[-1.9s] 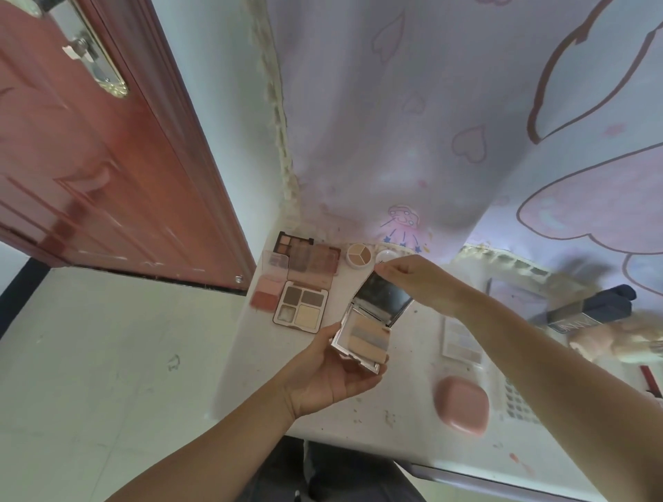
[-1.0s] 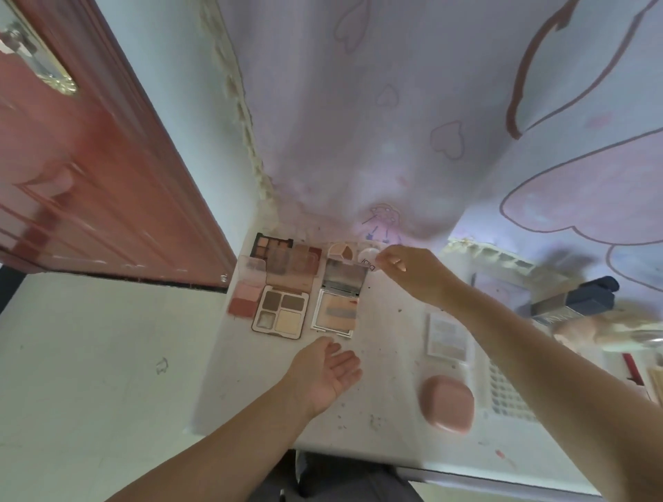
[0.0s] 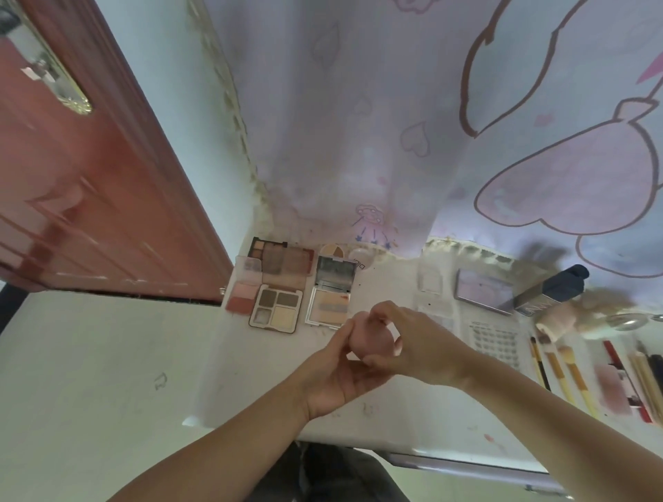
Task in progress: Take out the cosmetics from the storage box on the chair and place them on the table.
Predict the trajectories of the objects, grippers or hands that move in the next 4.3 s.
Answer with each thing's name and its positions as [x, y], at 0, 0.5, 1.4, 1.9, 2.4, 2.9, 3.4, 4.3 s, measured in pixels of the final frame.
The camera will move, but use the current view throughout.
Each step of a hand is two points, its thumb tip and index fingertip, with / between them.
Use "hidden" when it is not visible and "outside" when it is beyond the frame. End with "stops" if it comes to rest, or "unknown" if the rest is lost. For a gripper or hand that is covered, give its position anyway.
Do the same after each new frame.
pink cushion compact: [371, 336] [382, 313] [372, 289] stops
small clear single eyeshadow case: [430, 277] [434, 275] [439, 272] [423, 297] [325, 347] [224, 363] stops
clear nine-pan eyeshadow palette: [435, 311] [435, 311] [435, 311] [435, 311] [435, 311] [435, 311] [435, 311] [420, 345]
left hand: [357, 321]/[383, 337] [362, 310]/[386, 323] [399, 328]/[407, 333] [399, 302]/[414, 317] [304, 352]/[325, 359] [198, 378]/[225, 381] [275, 379]/[294, 389] [405, 332]/[427, 344]
right hand: [363, 357]/[366, 321] [390, 263]/[391, 281] [436, 272]/[431, 265] [418, 304]/[418, 288] [333, 321]/[329, 325] [224, 323]/[232, 332] [314, 307]/[315, 320] [416, 363]/[410, 333]

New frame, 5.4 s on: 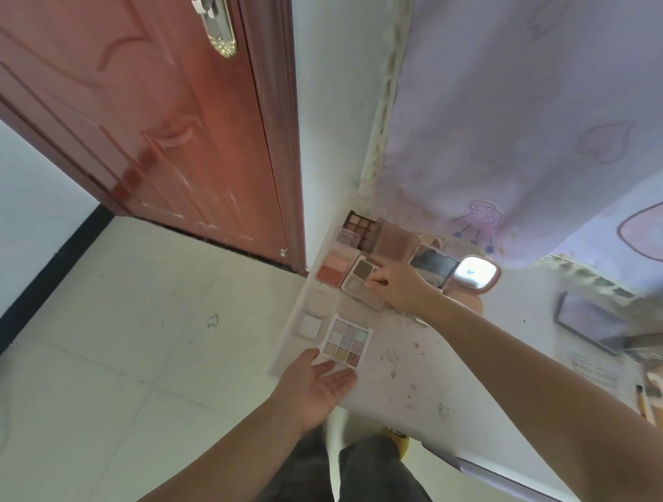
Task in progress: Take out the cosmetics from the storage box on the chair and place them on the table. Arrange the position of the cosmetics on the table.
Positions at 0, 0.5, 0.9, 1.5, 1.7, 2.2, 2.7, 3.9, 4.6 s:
rectangular lilac and black powder compact: [590, 322] [590, 322] [590, 322] [572, 304] [578, 341] [466, 376] [415, 365] stops
clear false eyelash box: [596, 375] [596, 375] [596, 375] [596, 375] [596, 375] [596, 375] [596, 375] [568, 380] [583, 411]
left hand: [324, 352]/[339, 365] [439, 379]/[450, 389] [561, 356]/[556, 347] [574, 306]/[581, 314] [577, 326]/[576, 326] [444, 371]/[456, 364] [386, 395]/[397, 397] [608, 412]/[539, 349] [617, 430]/[561, 374]
right hand: [371, 282]/[370, 294] [480, 324]/[470, 326] [647, 383]/[625, 367] [573, 321]/[578, 297] [574, 348]/[576, 320] [472, 360]/[456, 343] [422, 321]/[419, 329] [618, 408]/[601, 389] [588, 396]/[554, 370]

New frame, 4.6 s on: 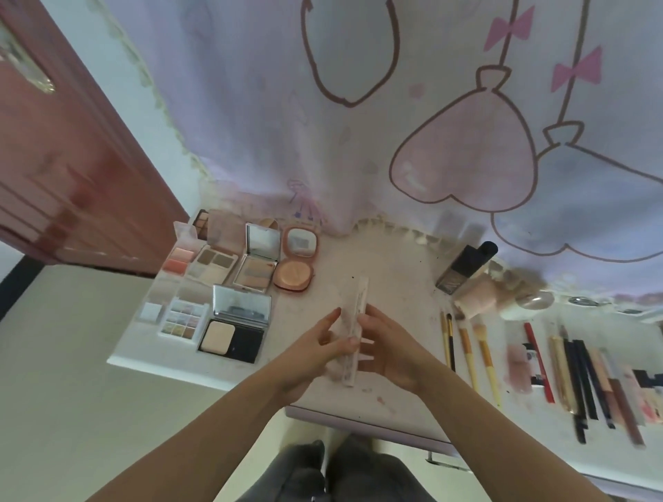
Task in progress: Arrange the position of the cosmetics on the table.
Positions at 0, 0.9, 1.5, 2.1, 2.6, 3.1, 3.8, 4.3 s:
clear false eyelash box: [352, 331] [304, 339] [306, 342] stops
square glass foundation bottle: [454, 277] [454, 277] [454, 277] [452, 278] [435, 283] [347, 310] [336, 253] [340, 229]
square black bottle cap: [469, 261] [469, 261] [469, 261] [472, 257] [448, 266] [391, 291] [385, 252] [363, 237]
left hand: [361, 337]/[347, 308] [242, 315]/[247, 302] [241, 321]/[241, 310] [431, 285]/[433, 262] [446, 286]/[440, 281] [361, 306]/[362, 300] [340, 257]/[335, 251] [349, 230]/[338, 228]
right hand: [351, 316]/[340, 305] [343, 333]/[330, 332] [339, 335]/[343, 321] [477, 243]/[472, 232] [442, 267]/[445, 259] [372, 298]/[381, 297] [384, 254]/[389, 249] [362, 242]/[364, 236]

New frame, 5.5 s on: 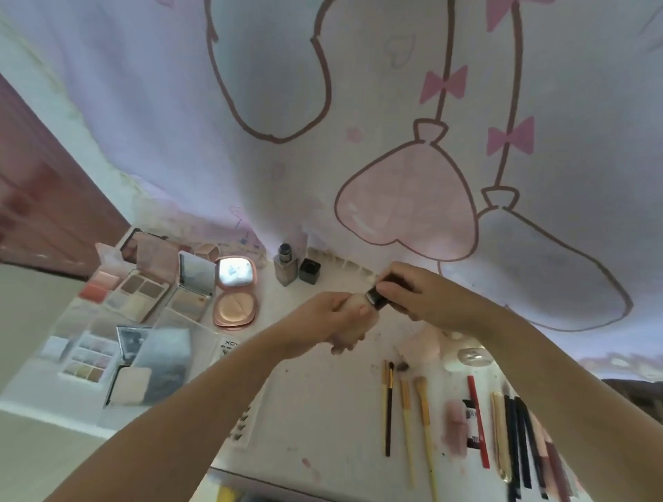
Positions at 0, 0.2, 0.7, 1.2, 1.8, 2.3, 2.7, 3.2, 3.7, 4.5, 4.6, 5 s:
round beige concealer bottle: [354, 316] [312, 317] [257, 335] [254, 332] [263, 334] [270, 327] [270, 322] [266, 312] [279, 294] stops
black cap with applicator wand: [380, 295] [338, 298] [288, 328] [303, 304] [328, 308] [345, 299] [354, 295] [351, 294] [311, 300] [300, 294] stops
peach pink cosmetic tube: [420, 347] [420, 347] [420, 347] [420, 347] [420, 347] [420, 347] [420, 347] [420, 347] [420, 347] [420, 347] [420, 347] [397, 333]
left hand: [371, 309]/[371, 321] [330, 327]/[329, 319] [277, 357]/[268, 321] [274, 350]/[265, 317] [281, 355]/[274, 318] [287, 345]/[278, 306] [290, 335]/[282, 301] [281, 323]/[273, 300] [290, 296]/[277, 283] [340, 344]/[338, 336] [381, 341]/[380, 331] [419, 345]/[406, 325]
right hand: [375, 286]/[374, 295] [333, 292]/[317, 287] [273, 300]/[285, 325] [302, 300]/[295, 301] [329, 298]/[315, 301] [345, 292]/[336, 291] [356, 288]/[346, 288] [356, 302]/[345, 286] [309, 311]/[310, 298] [400, 320]/[383, 311] [431, 330]/[410, 318] [420, 340]/[419, 332]

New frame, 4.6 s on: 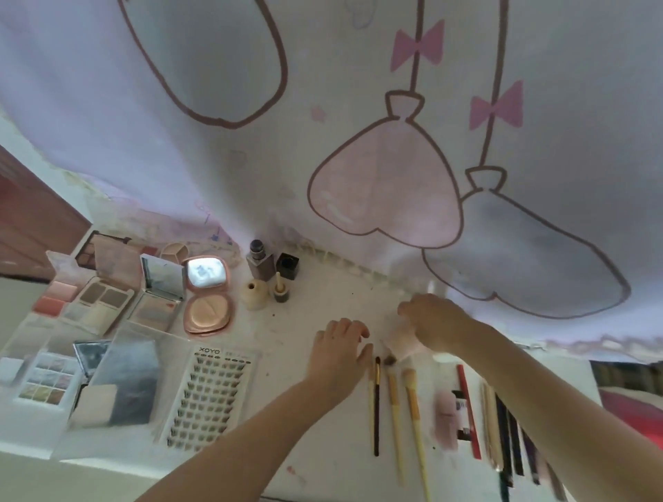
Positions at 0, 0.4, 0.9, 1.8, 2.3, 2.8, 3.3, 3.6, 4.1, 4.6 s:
peach pink cosmetic tube: [404, 342] [380, 329] [341, 309] [270, 411] [328, 293] [323, 293] stops
small peach tube cap: hidden hidden [332, 270] [314, 369] [374, 299] [344, 285] stops
white lotion bottle: [450, 351] [450, 351] hidden hidden hidden hidden [445, 344] [439, 342] [340, 365] [312, 384]
shiny silver-pink bottle cap: [465, 347] [465, 347] [465, 347] [465, 347] [465, 347] [465, 347] [457, 341] [451, 337] [362, 323] [342, 358]
left hand: [369, 336]/[367, 325] [409, 336]/[396, 315] [342, 287]/[348, 289] [303, 385]/[301, 385] [325, 293]/[320, 278] [324, 299]/[320, 268] [412, 351]/[420, 321] [452, 351]/[444, 332] [347, 345]/[370, 346] [333, 374]/[339, 364]
right hand: [421, 321]/[399, 309] [410, 330]/[410, 322] [360, 284]/[352, 295] [304, 356]/[307, 360] [371, 294]/[372, 288] [346, 281]/[350, 275] [448, 332]/[440, 316] [447, 338]/[444, 330] [348, 316]/[364, 336] [328, 348]/[342, 370]

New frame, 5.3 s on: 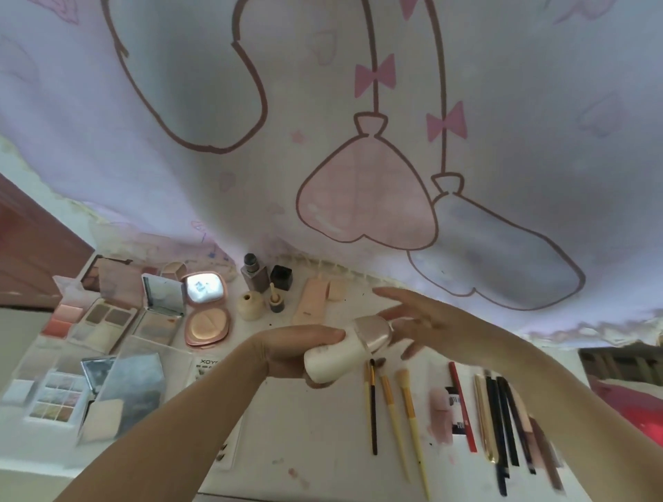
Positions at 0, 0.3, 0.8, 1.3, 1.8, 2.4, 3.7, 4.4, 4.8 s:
white lotion bottle: [336, 357] [327, 345] [360, 282] [360, 289] stops
shiny silver-pink bottle cap: [374, 331] [380, 313] [382, 310] [387, 305] [384, 309] stops
thin yellow makeup brush: [367, 395] [367, 395] [367, 395] [367, 395] [367, 384] [267, 395] [260, 389] stops
thin black-handled makeup brush: [373, 407] [373, 407] [373, 407] [373, 407] [373, 407] [373, 407] [297, 407] [283, 410] [283, 410]
yellow makeup brush with dark bristles: [393, 417] [393, 417] [393, 417] [393, 417] [387, 398] [288, 413] [277, 406] stops
yellow makeup brush with tan bristles: [413, 429] [413, 429] [413, 429] [413, 429] [413, 429] [413, 429] [333, 401] [309, 406] [309, 406]
left hand: [348, 336]/[358, 357] [340, 326]/[346, 345] [367, 288]/[355, 276] [359, 302]/[346, 282] [369, 386]/[354, 383] [267, 392]/[261, 381] [300, 382]/[297, 374] [422, 411]/[404, 396] [425, 401]/[410, 387]
right hand: [386, 323]/[366, 294] [377, 316]/[367, 310] [382, 304]/[381, 298] [392, 304]/[398, 298] [390, 401]/[395, 389] [291, 393]/[301, 401] [333, 376]/[337, 367] [448, 384]/[450, 386] [420, 375]/[428, 385]

